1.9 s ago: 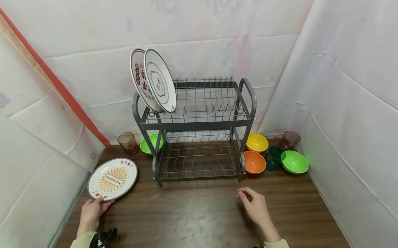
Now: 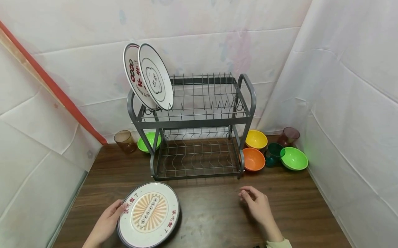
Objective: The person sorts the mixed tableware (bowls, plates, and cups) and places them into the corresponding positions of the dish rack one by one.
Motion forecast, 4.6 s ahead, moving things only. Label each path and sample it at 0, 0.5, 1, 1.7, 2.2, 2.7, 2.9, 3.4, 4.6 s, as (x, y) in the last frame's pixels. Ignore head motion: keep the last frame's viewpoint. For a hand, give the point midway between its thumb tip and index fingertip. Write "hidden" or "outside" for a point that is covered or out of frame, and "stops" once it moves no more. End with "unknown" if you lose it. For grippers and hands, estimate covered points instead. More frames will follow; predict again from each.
white plate with orange sunburst pattern: (149, 214) (173, 215) (194, 214) (203, 213) (205, 213) (209, 210) (211, 205) (213, 190) (213, 160)
left hand: (121, 204) (148, 202) (167, 201) (175, 201) (178, 201) (181, 200) (181, 202) (184, 203) (155, 195)
right hand: (237, 191) (224, 194) (216, 196) (220, 199) (221, 202) (223, 197) (223, 193) (223, 179) (223, 140)

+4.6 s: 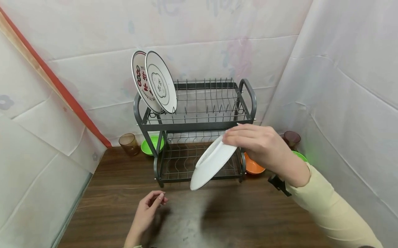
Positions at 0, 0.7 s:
white plate with orange sunburst pattern: (215, 160) (204, 108)
left hand: (158, 195) (149, 197)
right hand: (224, 140) (214, 83)

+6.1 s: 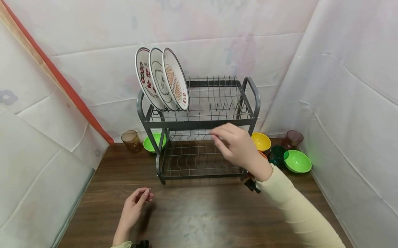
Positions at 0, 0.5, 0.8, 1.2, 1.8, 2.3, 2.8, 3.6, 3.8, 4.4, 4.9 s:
teal translucent cup: (277, 156) (277, 156) (277, 156) (277, 156) (275, 155) (276, 158) (279, 165) (266, 187) (257, 189) (228, 194) (215, 196)
left hand: (143, 191) (152, 189) (161, 191) (179, 197) (182, 198) (177, 197) (163, 192) (157, 187) (160, 187) (180, 193) (193, 202)
right hand: (205, 136) (219, 162) (235, 165) (266, 156) (273, 158) (272, 160) (276, 163) (272, 181) (264, 182) (234, 187) (222, 191)

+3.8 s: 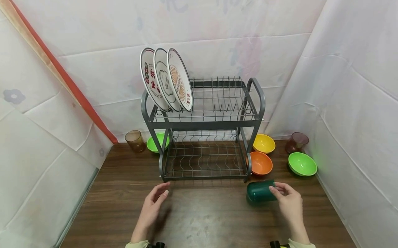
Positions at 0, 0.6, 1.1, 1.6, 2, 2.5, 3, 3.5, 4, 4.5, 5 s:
teal translucent cup: (261, 192) (231, 196) (218, 198) (214, 198) (214, 198) (211, 198) (208, 196) (207, 195) (207, 194) (206, 192) (203, 186)
left hand: (162, 188) (183, 194) (196, 203) (199, 203) (199, 201) (198, 200) (197, 196) (199, 193) (201, 193) (201, 191) (198, 184)
right hand: (268, 185) (237, 189) (225, 193) (221, 193) (221, 193) (219, 194) (216, 197) (212, 199) (210, 200) (208, 199) (207, 198)

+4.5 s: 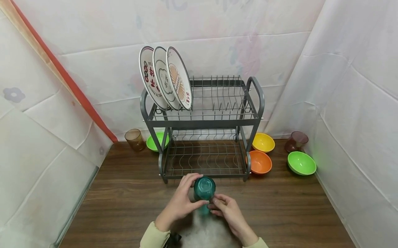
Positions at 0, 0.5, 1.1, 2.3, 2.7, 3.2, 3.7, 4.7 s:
teal translucent cup: (205, 190) (201, 184) (191, 160) (182, 134) stops
left hand: (200, 189) (197, 182) (186, 158) (174, 127) (173, 128) (174, 126) (174, 129) (183, 152)
right hand: (208, 198) (207, 196) (206, 203) (208, 205) (208, 205) (208, 206) (209, 205) (237, 189)

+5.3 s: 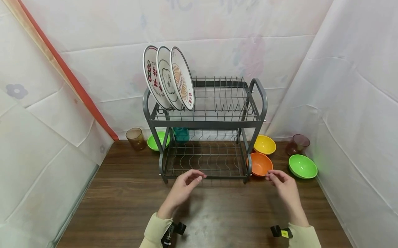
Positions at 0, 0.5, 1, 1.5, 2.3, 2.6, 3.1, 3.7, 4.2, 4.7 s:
maroon translucent cup: (298, 145) (298, 145) (298, 145) (296, 144) (296, 145) (296, 145) (296, 146) (295, 141) (292, 141) (287, 153)
left hand: (197, 177) (194, 187) (174, 190) (164, 191) (174, 194) (184, 196) (196, 202) (201, 204) (188, 198) (175, 194)
right hand: (265, 172) (281, 159) (292, 147) (296, 142) (293, 143) (294, 144) (291, 147) (288, 145) (288, 144) (286, 153)

